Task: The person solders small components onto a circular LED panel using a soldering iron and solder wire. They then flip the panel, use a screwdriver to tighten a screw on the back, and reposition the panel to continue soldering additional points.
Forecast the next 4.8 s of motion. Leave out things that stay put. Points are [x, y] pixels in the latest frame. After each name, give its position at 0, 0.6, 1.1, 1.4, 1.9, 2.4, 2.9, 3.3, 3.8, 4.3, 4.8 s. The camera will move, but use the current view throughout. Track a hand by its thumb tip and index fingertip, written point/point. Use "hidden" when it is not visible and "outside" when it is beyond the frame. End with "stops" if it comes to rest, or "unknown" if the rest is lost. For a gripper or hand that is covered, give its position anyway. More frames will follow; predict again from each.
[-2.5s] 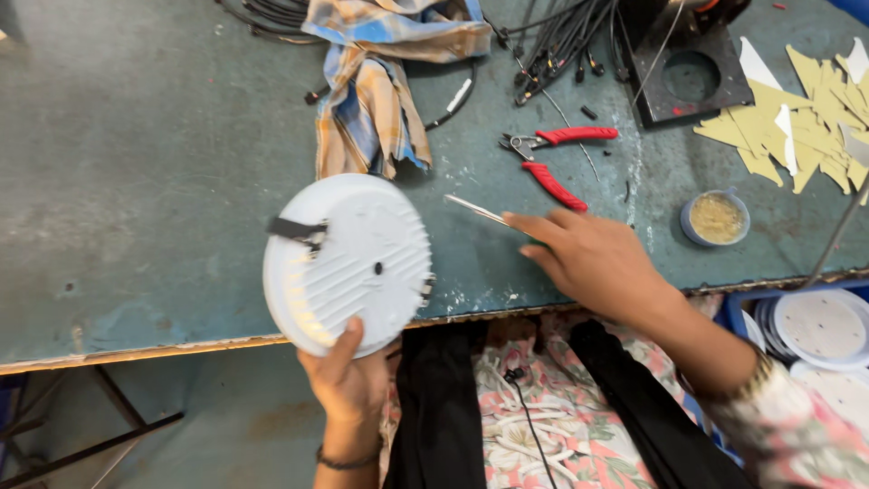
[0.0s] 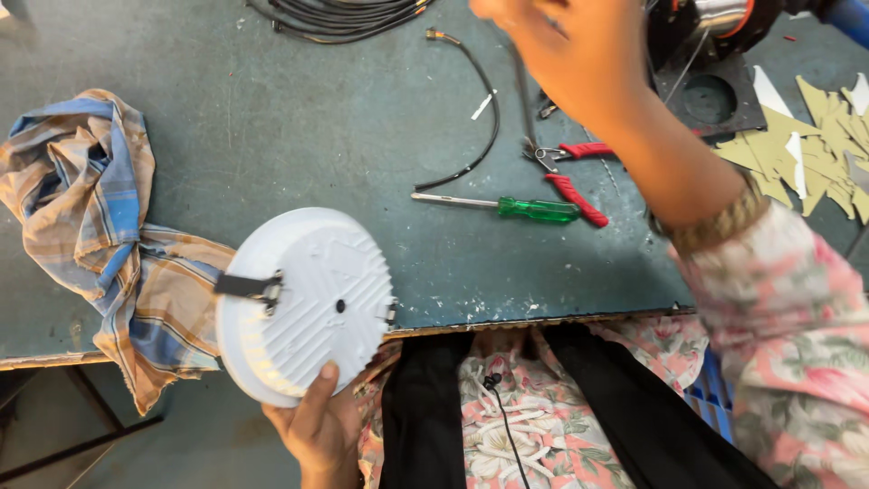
round white LED panel: [306, 307] [442, 246] [453, 257] [458, 260] [460, 262] [461, 263] [465, 269] [459, 270] [467, 275] [463, 276] [461, 272]
short black connector cable: [523, 84] [580, 271] [566, 274] [550, 282] [541, 283] [534, 300] [530, 295] [537, 293] [575, 306] [579, 301] [576, 295]
left hand: [331, 370]/[288, 326] [450, 315]/[436, 277] [467, 313]/[460, 285] [474, 324]/[466, 298] [475, 324]/[471, 299] [479, 325]/[473, 301] [486, 335]/[479, 308] [480, 335]/[474, 308] [487, 342]/[482, 326] [485, 343]/[479, 324] [479, 338]/[472, 313]
right hand: [506, 4]/[496, 7] [541, 274]/[530, 261] [523, 275]/[515, 269] [514, 279]/[512, 265] [507, 280]/[513, 272] [501, 292]/[515, 286] [508, 291]/[516, 283] [520, 300]/[512, 265] [524, 293]/[531, 288] [518, 291]/[528, 287] [512, 294]/[518, 278]

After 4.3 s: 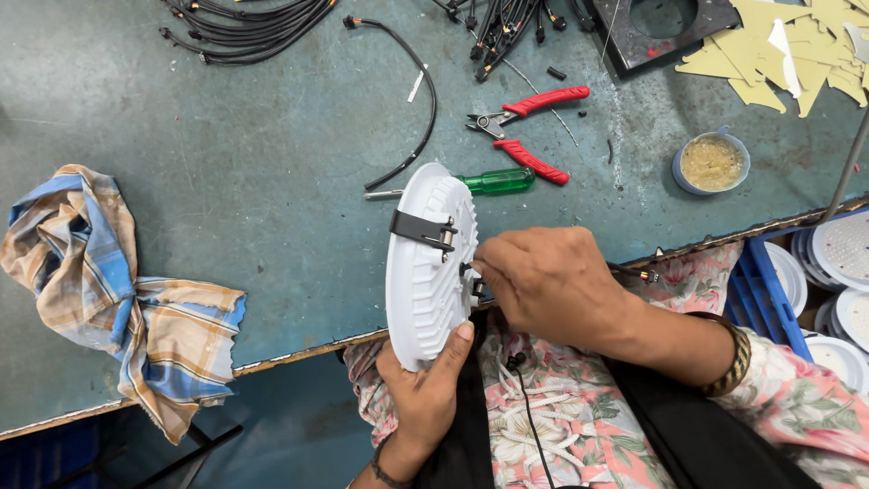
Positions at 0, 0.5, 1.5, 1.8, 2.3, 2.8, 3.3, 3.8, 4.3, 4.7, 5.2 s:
round white LED panel: [430, 266] [426, 262] [433, 262] [430, 260] [435, 262] [443, 260] [439, 260] [528, 292] [476, 271] [490, 278] [490, 278]
short black connector cable: [543, 272] [537, 266] [531, 264] [522, 284] [537, 264] [524, 263] [540, 270] hidden hidden hidden hidden
left hand: [463, 329]/[456, 310] [456, 325]/[447, 301] [467, 323]/[461, 305] [460, 320]/[453, 299] [468, 323]/[465, 311] [471, 324]/[466, 311] [469, 324]/[464, 311] [517, 369]/[539, 335] [482, 332]/[500, 299] [497, 338]/[515, 309] [498, 341]/[512, 315]
right hand: [478, 273]/[488, 267] [473, 278]/[474, 261] [467, 280]/[477, 267] [483, 283]/[474, 259] [476, 267]/[486, 261] [477, 267]/[474, 277] [488, 269]/[492, 259] [511, 290]/[493, 286] [560, 230]/[547, 214] [498, 280]/[487, 271] [497, 282]/[494, 273]

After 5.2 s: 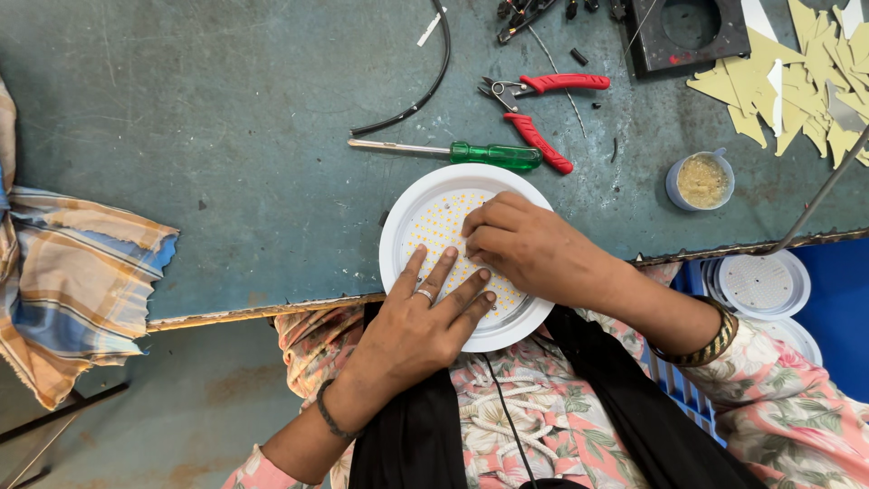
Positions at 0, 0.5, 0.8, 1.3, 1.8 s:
round white LED panel: [468, 258] [470, 262] [465, 249] [454, 234] [456, 235]
left hand: [467, 324]/[484, 299] [468, 327]/[486, 302] [429, 304]/[454, 281] [442, 246]/[448, 213] [447, 238]/[449, 231]
right hand: [478, 263]/[477, 253] [512, 235]/[499, 223] [536, 254]/[507, 228] [495, 305]/[493, 262] [485, 330]/[486, 271]

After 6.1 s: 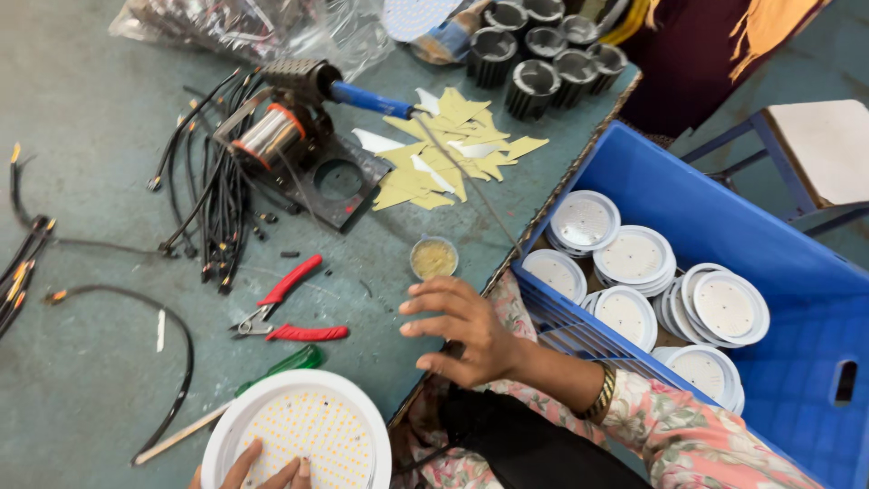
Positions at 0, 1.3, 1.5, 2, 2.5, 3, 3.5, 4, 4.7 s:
round white LED panel: [299, 448] [327, 439] [327, 438] [329, 436] [329, 436] [329, 436] [328, 437] [329, 437] [317, 454]
small blue cup of flux: [433, 259] [326, 427] [319, 430] [319, 435] [319, 440] [321, 442] [330, 421] [400, 311] [390, 305]
left hand: [298, 469]/[289, 467] [325, 451]/[313, 450] [325, 449]/[316, 449] [325, 449]/[315, 447] [326, 449]/[316, 448] [325, 450]/[316, 448] [324, 449]/[315, 449] [326, 452]/[317, 454] [315, 463]/[307, 458]
right hand: [417, 363]/[411, 328] [374, 424]/[301, 383] [366, 427]/[286, 390] [371, 426]/[283, 387] [373, 431]/[280, 393] [372, 433]/[279, 398] [381, 415]/[304, 361] [428, 326]/[429, 234] [417, 196]/[425, 139]

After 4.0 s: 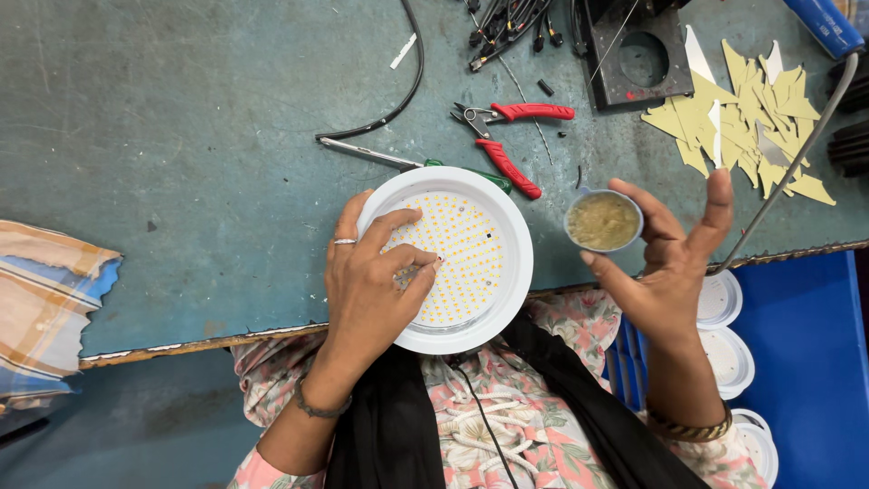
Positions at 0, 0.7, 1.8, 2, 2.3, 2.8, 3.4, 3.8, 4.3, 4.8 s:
round white LED panel: [445, 259] [429, 263] [447, 258] [449, 258] [450, 257] [449, 257] [448, 257] [448, 258] [445, 256] [428, 256]
blue soldering iron: [815, 16] [815, 16] [657, 267] [603, 274] [583, 272] [585, 273] [593, 272] [613, 258] [537, 254] [532, 205]
left hand: [434, 268]/[427, 263] [423, 268]/[421, 259] [432, 269]/[430, 264] [433, 268]/[432, 263] [434, 268]/[433, 262] [432, 268]/[431, 262] [433, 267]/[430, 261] [434, 263]/[429, 255] [437, 259]/[429, 245] [426, 281]/[421, 257]
right hand: [586, 254]/[715, 183] [688, 140]/[737, 95] [636, 255]/[677, 226] [568, 263]/[572, 244] [552, 259]/[559, 245] [555, 259]/[562, 243] [559, 258]/[565, 243] [605, 248]/[623, 227] [527, 294]/[539, 251] [509, 238]/[519, 199]

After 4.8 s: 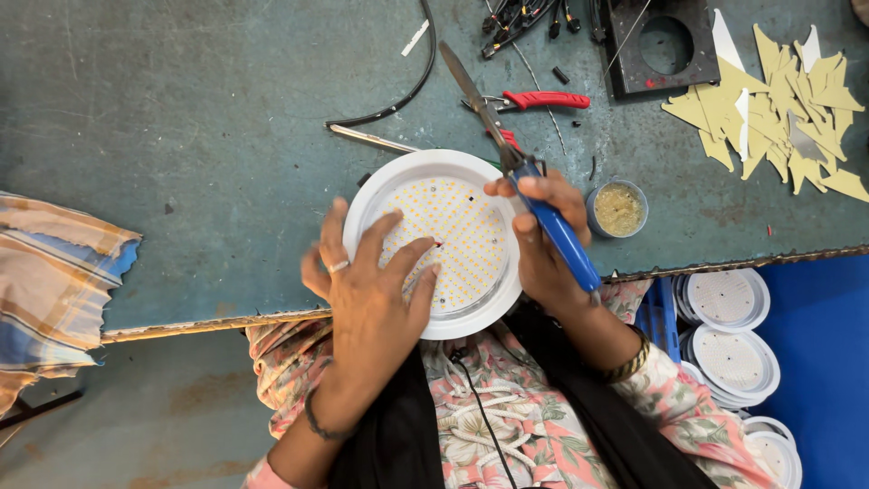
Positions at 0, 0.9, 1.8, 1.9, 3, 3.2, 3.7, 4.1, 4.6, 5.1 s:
blue soldering iron: [532, 190] [614, 253] [611, 240] [630, 236] [531, 194] [530, 193] stops
left hand: [433, 270]/[428, 246] [429, 247]/[422, 245] [428, 246]/[422, 245] [428, 246]/[422, 245] [427, 267]/[420, 234] [427, 265]/[418, 233] [424, 265]/[418, 239] [423, 261]/[423, 237] [415, 268]/[426, 244] [435, 276]/[449, 251]
right hand: [516, 228]/[528, 189] [572, 245]/[567, 235] [556, 228]/[555, 221] [582, 222]/[578, 217] [513, 250]/[521, 197] [513, 252]/[520, 198] [511, 250]/[518, 197] stops

